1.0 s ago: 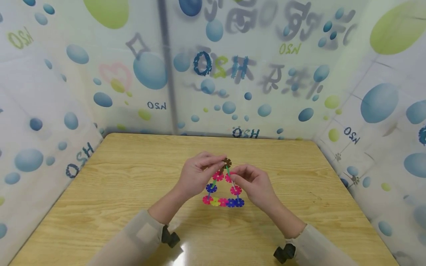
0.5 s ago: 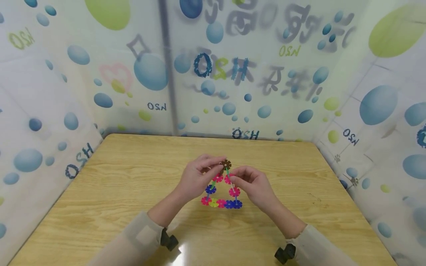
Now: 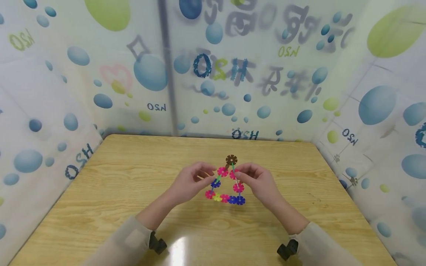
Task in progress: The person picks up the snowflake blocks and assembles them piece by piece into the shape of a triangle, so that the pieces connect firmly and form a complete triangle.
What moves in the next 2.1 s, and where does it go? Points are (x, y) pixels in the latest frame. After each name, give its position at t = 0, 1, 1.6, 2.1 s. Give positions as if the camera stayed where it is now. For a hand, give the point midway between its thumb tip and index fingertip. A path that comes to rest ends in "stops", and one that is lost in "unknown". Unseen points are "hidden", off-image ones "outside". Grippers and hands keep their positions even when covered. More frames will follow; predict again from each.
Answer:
colorful snowflake block triangle: (227, 185) (227, 179) stops

